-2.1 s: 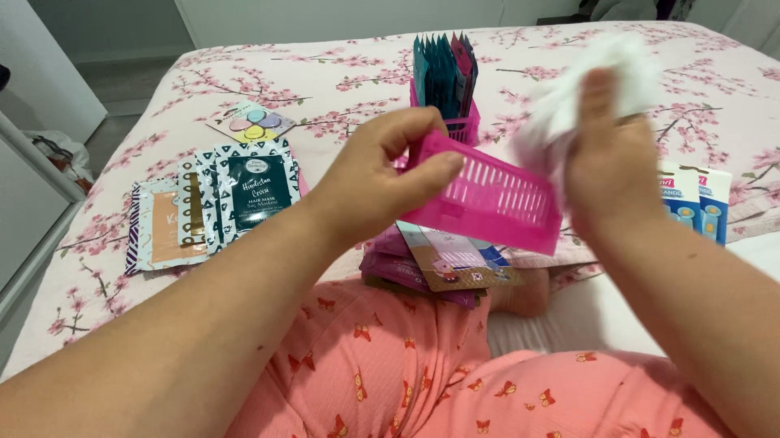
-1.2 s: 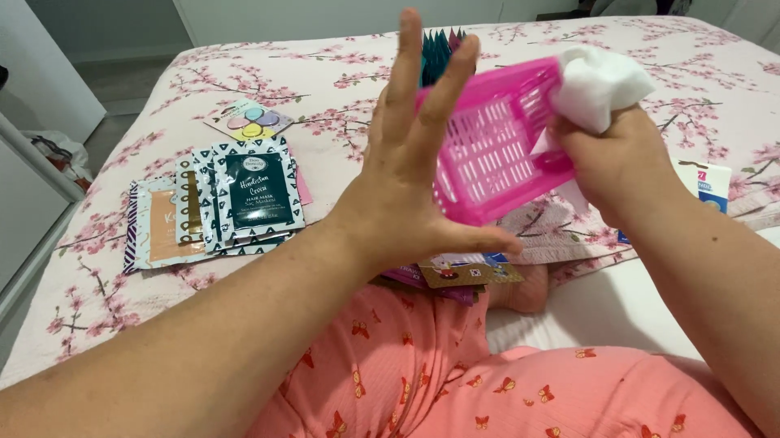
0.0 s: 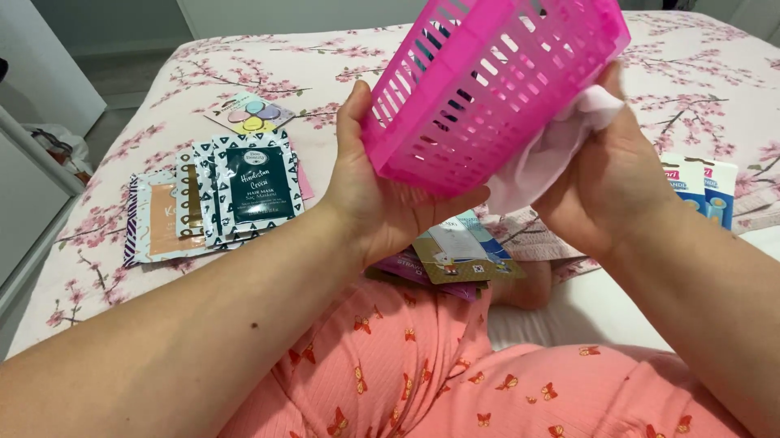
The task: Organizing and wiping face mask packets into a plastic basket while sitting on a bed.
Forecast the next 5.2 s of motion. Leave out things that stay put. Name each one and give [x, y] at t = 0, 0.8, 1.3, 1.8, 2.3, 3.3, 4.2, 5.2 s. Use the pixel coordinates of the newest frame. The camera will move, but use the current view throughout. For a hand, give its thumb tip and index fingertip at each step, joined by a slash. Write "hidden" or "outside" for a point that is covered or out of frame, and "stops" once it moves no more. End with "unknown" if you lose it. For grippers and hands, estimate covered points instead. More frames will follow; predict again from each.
pink plastic basket: [494, 88] [483, 67] [468, 71] [422, 74] [453, 124] [439, 118] [482, 169] [525, 141]
white wet wipe: [555, 148] [476, 139] [599, 92] [586, 183] [573, 208] [542, 285] [545, 254] [545, 254]
avocado face mask packet: [463, 249] [463, 249] [463, 249] [463, 249] [463, 249] [463, 249] [463, 249] [446, 221]
left hand: [348, 81]/[463, 104] [388, 96]/[487, 136] [378, 61]/[463, 110] [369, 84]/[347, 67] [433, 146]/[393, 88] [406, 120]/[370, 83] [440, 190]/[420, 121] [401, 200]/[393, 200]
right hand: [574, 83]/[556, 30] [437, 213]/[430, 165] [567, 97]/[571, 93] [588, 124]/[615, 148] [583, 96]/[517, 122] [555, 243]/[545, 238] [544, 141]/[511, 160] [585, 127]/[561, 133]

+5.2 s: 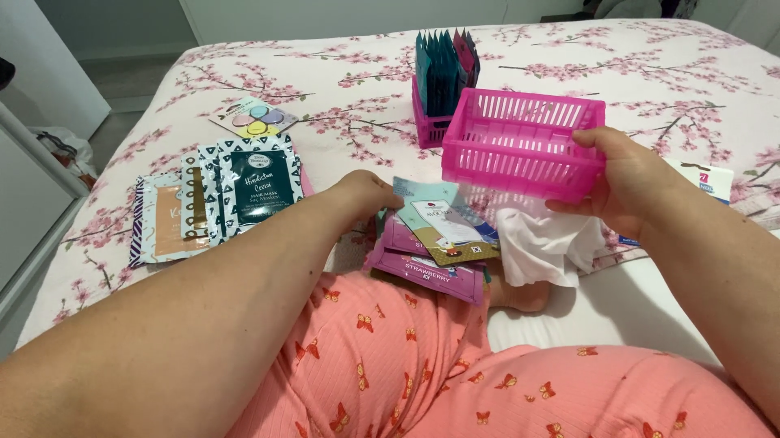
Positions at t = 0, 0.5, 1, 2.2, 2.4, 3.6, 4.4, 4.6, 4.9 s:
pink plastic basket: [524, 146] [519, 150] [520, 152] [467, 206] [467, 206] [520, 162] [510, 167] [468, 199] [466, 202]
avocado face mask packet: [446, 224] [442, 223] [446, 222] [442, 92] [446, 93] [525, 100] [509, 109] [466, 154] hidden
avocado face mask packet: hidden hidden hidden hidden hidden [415, 254] [332, 78] [411, 61] [458, 125]
strawberry face mask packet: [406, 238] [406, 238] [406, 238] hidden hidden [477, 244] [491, 272] stops
strawberry face mask packet: [427, 270] [427, 270] [427, 270] [427, 270] [427, 270] [484, 317] [515, 337] stops
left hand: [402, 203]/[394, 203] [412, 188]/[381, 192] [414, 199]/[400, 187] [438, 107]/[435, 97] [442, 107]/[435, 95] [425, 223]/[413, 233] [282, 69]/[284, 72] [337, 49]/[344, 39] [415, 100]/[407, 90]
right hand: [582, 132]/[559, 138] [578, 136]/[555, 140] [574, 139]/[555, 143] [518, 158]/[493, 162] [520, 153]/[497, 169] [576, 128]/[554, 141] [571, 133]/[540, 144] [527, 151]/[513, 172] [515, 156]/[497, 166]

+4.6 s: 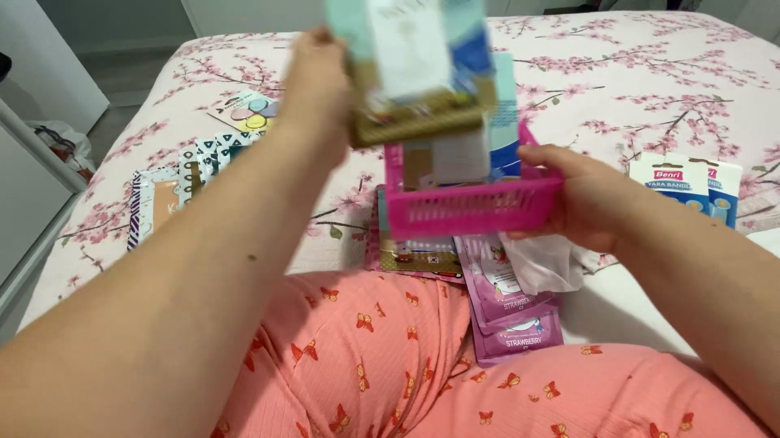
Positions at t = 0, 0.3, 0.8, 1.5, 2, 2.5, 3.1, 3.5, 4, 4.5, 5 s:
pink plastic basket: [470, 195] [468, 198] [476, 199] [470, 204] [486, 178] [511, 165] [493, 179] [467, 188] [471, 187] [496, 166] [517, 157]
avocado face mask packet: [412, 51] [461, 118] [475, 125] [459, 111] [471, 103] [510, 94] [482, 109] hidden hidden hidden hidden
avocado face mask packet: [417, 249] [417, 249] [417, 249] [417, 249] [417, 249] [421, 232] [336, 34] hidden [468, 105] [497, 92] [528, 84]
pink Hello Kitty mask packet: [415, 241] [415, 241] [415, 241] [415, 241] [415, 241] [415, 241] [415, 241] [415, 241] [415, 241] [415, 241] [403, 201]
left hand: [336, 39]/[342, 28] [416, 92]/[408, 82] [416, 119]/[410, 103] [434, 126]/[416, 71] [382, 103]/[385, 108] [402, 226]/[373, 237] [285, 30]/[281, 28] [418, 58]/[415, 49] [408, 125]/[384, 69] [369, 150]/[365, 167] [382, 184]/[366, 191]
right hand: [531, 145]/[516, 167] [519, 151]/[500, 160] [532, 141]/[504, 152] [523, 150]/[504, 174] [539, 140]/[511, 157] [572, 129]/[547, 145] [549, 141]/[527, 160] [529, 144]/[508, 160] [531, 145]/[506, 164] [557, 133]/[536, 148] [580, 124]/[552, 137]

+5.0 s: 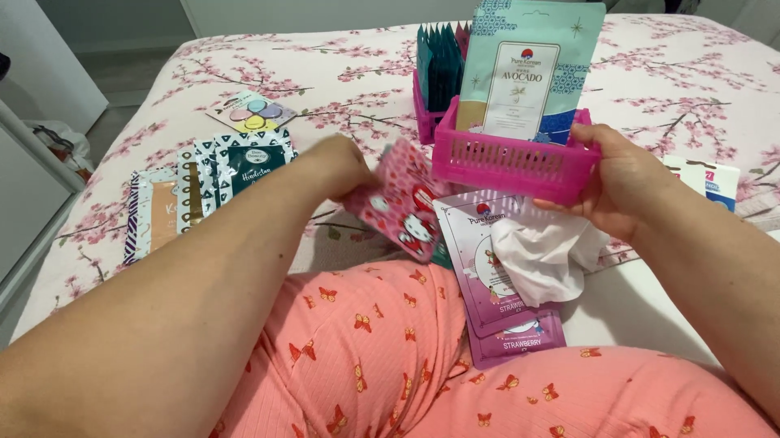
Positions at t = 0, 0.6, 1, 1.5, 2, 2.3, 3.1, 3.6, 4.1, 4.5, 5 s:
pink plastic basket: [514, 158] [517, 154] [517, 155] [519, 153] [516, 158] [522, 154] [535, 140] [541, 135] [507, 163] [458, 204] [463, 195]
avocado face mask packet: [524, 85] [527, 80] [526, 82] [528, 81] [522, 88] [526, 83] [551, 67] [558, 61] [510, 89] [484, 77] [444, 57]
strawberry face mask packet: [487, 264] [487, 264] [487, 264] [487, 264] [487, 264] [487, 264] [491, 240] [383, 139] [324, 55] [442, 100] [445, 133]
strawberry face mask packet: [517, 338] [517, 338] [517, 338] [517, 338] [517, 338] [517, 338] [499, 319] [382, 218] [358, 224] stops
pink Hello Kitty mask packet: [400, 201] [345, 134] [392, 166] stops
green Garnier mask packet: [441, 252] [369, 211] stops
bunch of dark teal patterned hair mask packets: [244, 167] [244, 167] [244, 167] [256, 187] [213, 129] [167, 164] [295, 230] stops
left hand: [380, 185]/[363, 192] [323, 136]/[326, 147] [362, 165]/[355, 180] [238, 168]/[205, 183] [172, 131]/[181, 133] [198, 151]/[203, 165] [466, 220]/[457, 215] [339, 123]/[348, 121] [252, 40]/[254, 44] [392, 38]/[390, 30] [400, 109]/[390, 99]
right hand: [577, 125]/[549, 139] [583, 123]/[551, 136] [580, 124]/[550, 139] [583, 124]/[550, 138] [581, 127]/[548, 140] [583, 125]/[554, 137] [607, 114]/[581, 125] [610, 111]/[579, 120] [575, 129]/[550, 140] [516, 153]/[497, 171] [521, 154]/[497, 175]

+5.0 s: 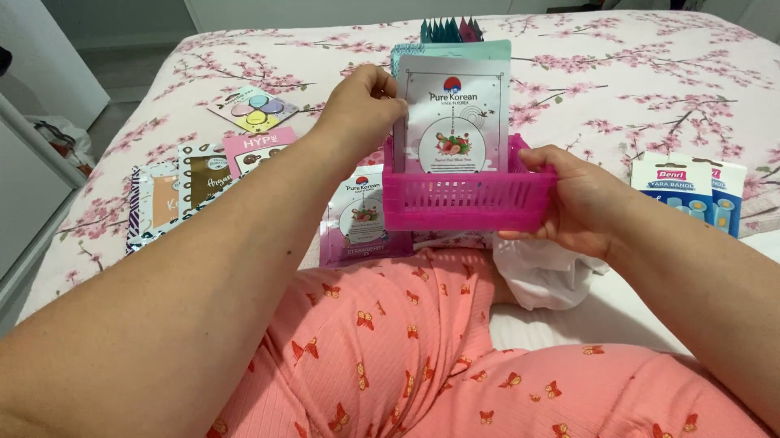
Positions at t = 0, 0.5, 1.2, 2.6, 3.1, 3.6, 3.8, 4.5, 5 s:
pink plastic basket: [468, 192] [494, 172] [492, 182] [478, 201] [489, 181] [492, 181] [477, 190] [427, 229] [428, 231]
avocado face mask packet: [453, 51] [496, 29] [488, 41] hidden hidden hidden hidden hidden hidden
strawberry face mask packet: [453, 128] [486, 109] [480, 119] hidden hidden hidden hidden hidden hidden
strawberry face mask packet: [361, 217] [366, 214] [304, 29] [469, 127] [485, 105] [493, 107] [474, 113] [416, 159] [418, 164]
green Garnier mask packet: [370, 210] [370, 210] [370, 210] [370, 210] [370, 210] [371, 207] [323, 114] [359, 56] [404, 73]
left hand: [405, 105]/[395, 95] [364, 205]/[321, 208] outside [437, 180]/[410, 111] [358, 159]/[359, 150] [356, 182]/[351, 190] [299, 115]/[281, 106] [324, 80]/[326, 66] [360, 131]/[382, 116]
right hand: [528, 151]/[502, 172] [558, 136]/[527, 154] [555, 142]/[523, 157] [535, 151]/[511, 170] [548, 144]/[518, 159] [556, 146]/[525, 158] [541, 149]/[508, 164] [481, 188]/[453, 210] [482, 190]/[459, 209]

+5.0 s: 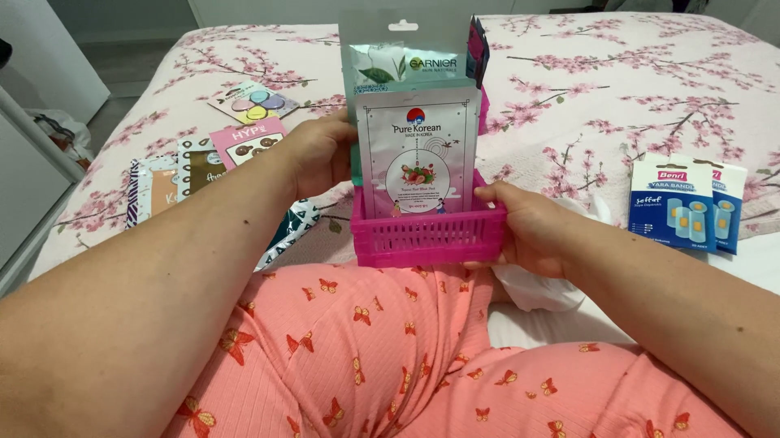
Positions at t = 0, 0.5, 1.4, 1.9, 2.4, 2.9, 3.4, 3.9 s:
pink plastic basket: [428, 229] [429, 230] [430, 227] [433, 228] [462, 199] [477, 188] [468, 199] [464, 202]
strawberry face mask packet: [418, 161] [417, 161] [424, 160] [423, 163] [458, 133] [478, 125] hidden hidden
pink Hello Kitty mask packet: hidden hidden hidden hidden [375, 160] [336, 76] [483, 102] [462, 124]
green Garnier mask packet: [406, 67] [446, 79] [419, 74] [419, 77] [461, 52] [486, 44] [413, 53] [456, 53]
left hand: [361, 127]/[383, 113] [367, 169]/[376, 163] [371, 144]/[403, 135] [396, 150]/[397, 138] [362, 161]/[362, 175] [316, 75]/[327, 79] [438, 118]/[438, 110] [425, 143]/[385, 126]
right hand: [483, 188]/[459, 207] [481, 189]/[457, 211] [484, 187]/[458, 209] [485, 189]/[462, 215] [515, 167]/[487, 185] [535, 160]/[504, 173] [549, 150]/[512, 169] [518, 169]/[489, 181]

